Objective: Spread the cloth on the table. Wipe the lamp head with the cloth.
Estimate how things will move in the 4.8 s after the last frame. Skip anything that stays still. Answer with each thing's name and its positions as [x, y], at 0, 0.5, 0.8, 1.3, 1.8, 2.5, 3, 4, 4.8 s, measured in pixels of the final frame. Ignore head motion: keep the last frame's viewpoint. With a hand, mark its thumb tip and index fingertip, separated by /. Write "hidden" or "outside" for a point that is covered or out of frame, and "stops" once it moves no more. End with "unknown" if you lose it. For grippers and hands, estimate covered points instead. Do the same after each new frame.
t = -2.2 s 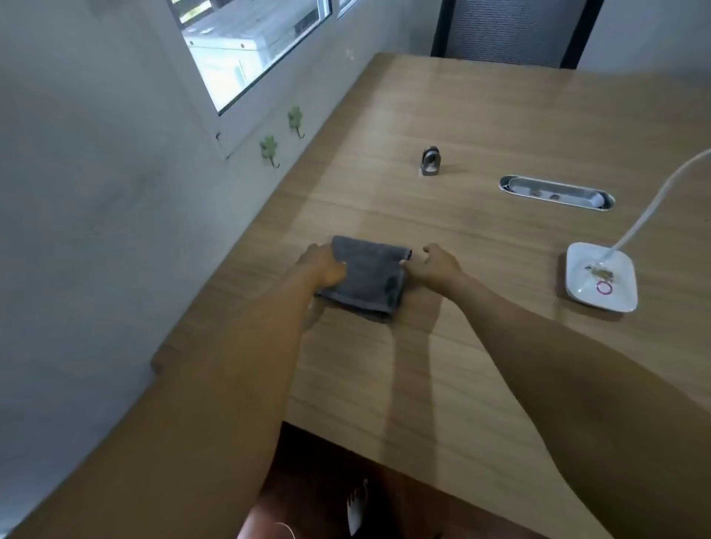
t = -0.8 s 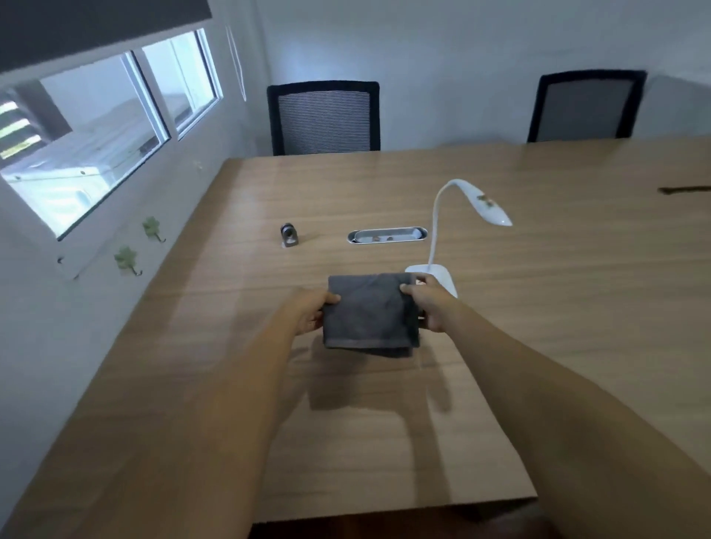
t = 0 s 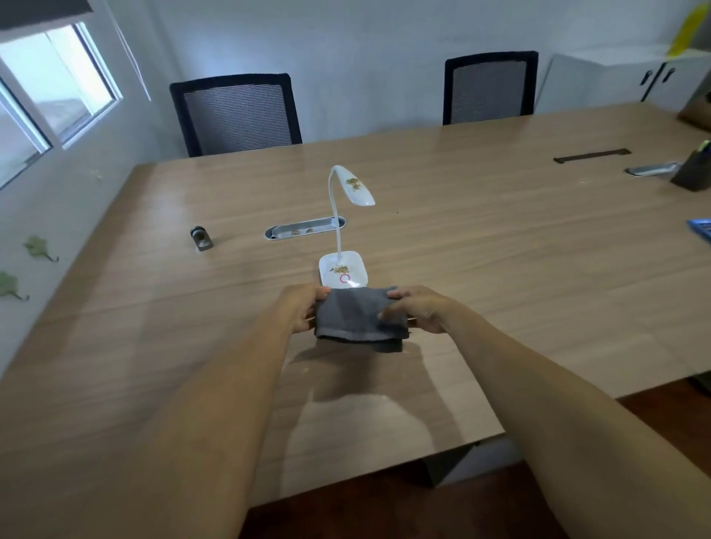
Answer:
grey cloth: [359, 318] [366, 306] [366, 305] [380, 312] [412, 252] [382, 177] [406, 177] [407, 188] [407, 178]
left hand: [326, 300]/[336, 293] [325, 309]/[326, 308] [327, 290]/[332, 285] [349, 287]/[352, 279] [327, 337]/[313, 316] [331, 341]/[315, 320] [333, 338]/[318, 318] [334, 305]/[335, 283] [341, 306]/[335, 281]
right hand: [379, 321]/[377, 302] [396, 314]/[406, 311] [391, 313]/[389, 310] [377, 317]/[360, 300] [412, 251]/[410, 229] [407, 181]/[370, 165] [434, 191]/[402, 165] [431, 204]/[400, 176] [429, 191]/[401, 164]

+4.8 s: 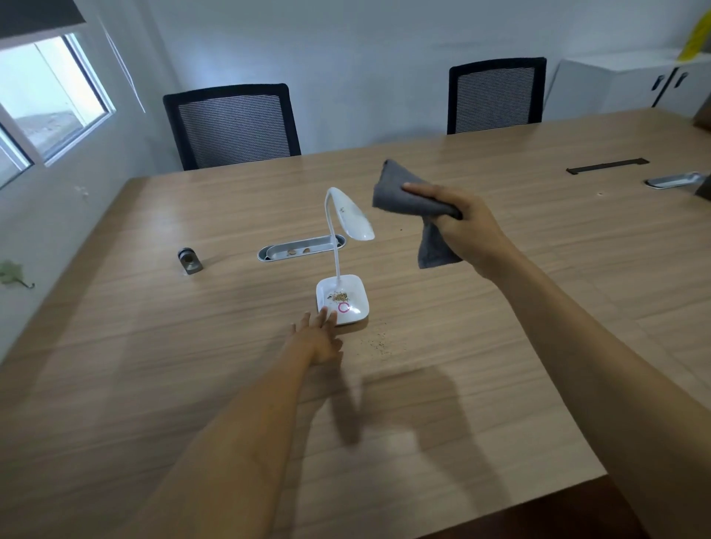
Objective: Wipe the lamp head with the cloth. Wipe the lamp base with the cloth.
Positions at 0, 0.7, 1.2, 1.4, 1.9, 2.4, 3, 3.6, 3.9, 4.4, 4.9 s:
grey cloth: [412, 203] [398, 196] [380, 200] [389, 192] [378, 197] [414, 246] [371, 201] [362, 194] [395, 230] [353, 279] [358, 303]
right hand: [438, 218]/[405, 189] [429, 212]/[393, 182] [416, 211]/[372, 189] [423, 211]/[386, 177] [403, 215]/[372, 183] [430, 251]/[404, 233] [393, 219]/[363, 191] [390, 207]/[356, 182] [407, 241]/[396, 217] [363, 289]/[356, 271] [373, 313]/[358, 300]

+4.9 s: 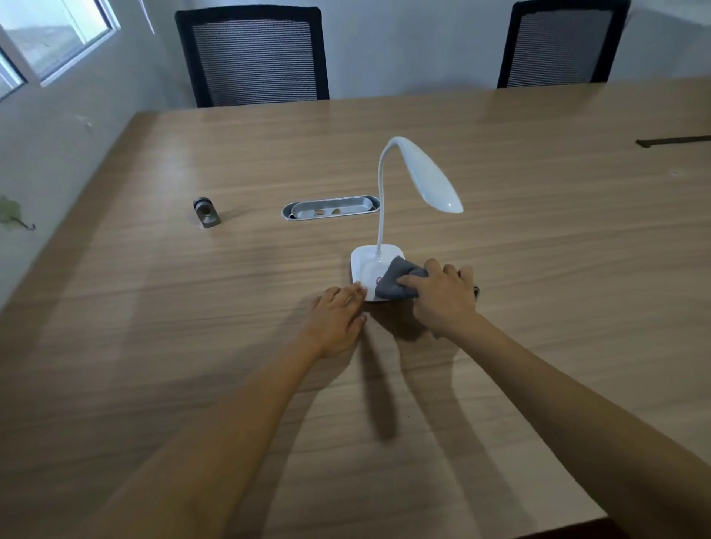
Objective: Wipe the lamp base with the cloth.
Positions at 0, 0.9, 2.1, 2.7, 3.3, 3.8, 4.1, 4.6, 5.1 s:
grey cloth: [401, 279] [416, 261] [415, 254] [407, 259] [365, 279] [367, 257] [360, 286] [373, 278] [376, 273]
left hand: [363, 314]/[363, 285] [360, 312]/[362, 285] [353, 270]/[364, 263] [347, 270]/[362, 262] [340, 258]/[353, 257] [336, 268]/[350, 256] [341, 268]/[352, 252] [348, 268]/[357, 249] [349, 273]/[356, 252]
right hand: [419, 293]/[400, 275] [430, 278]/[416, 256] [427, 271]/[416, 248] [418, 276]/[411, 254] [380, 293]/[365, 268] [377, 266]/[367, 248] [374, 290]/[355, 277] [388, 289]/[368, 273] [391, 282]/[370, 269]

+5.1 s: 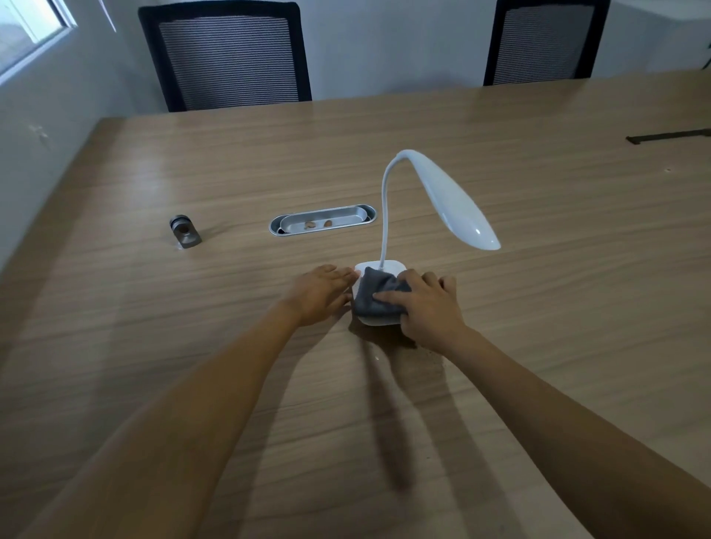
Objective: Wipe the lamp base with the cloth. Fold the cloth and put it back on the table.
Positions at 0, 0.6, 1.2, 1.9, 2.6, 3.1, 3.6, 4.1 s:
grey cloth: [380, 295] [403, 311] [364, 289] [359, 297] [383, 331] [271, 374] [160, 428] [142, 457]
left hand: [349, 294]/[355, 269] [350, 294]/[356, 270] [312, 336]/[298, 309] [313, 336]/[298, 310] [312, 348]/[291, 310] [225, 392]/[232, 370] [91, 440]/[89, 453] [68, 479]/[70, 499]
right hand: [398, 305]/[373, 290] [424, 322]/[393, 304] [381, 304]/[374, 287] [371, 300]/[369, 289] [419, 347]/[398, 311] [280, 377]/[275, 360] [191, 402]/[211, 378] [174, 438]/[204, 406]

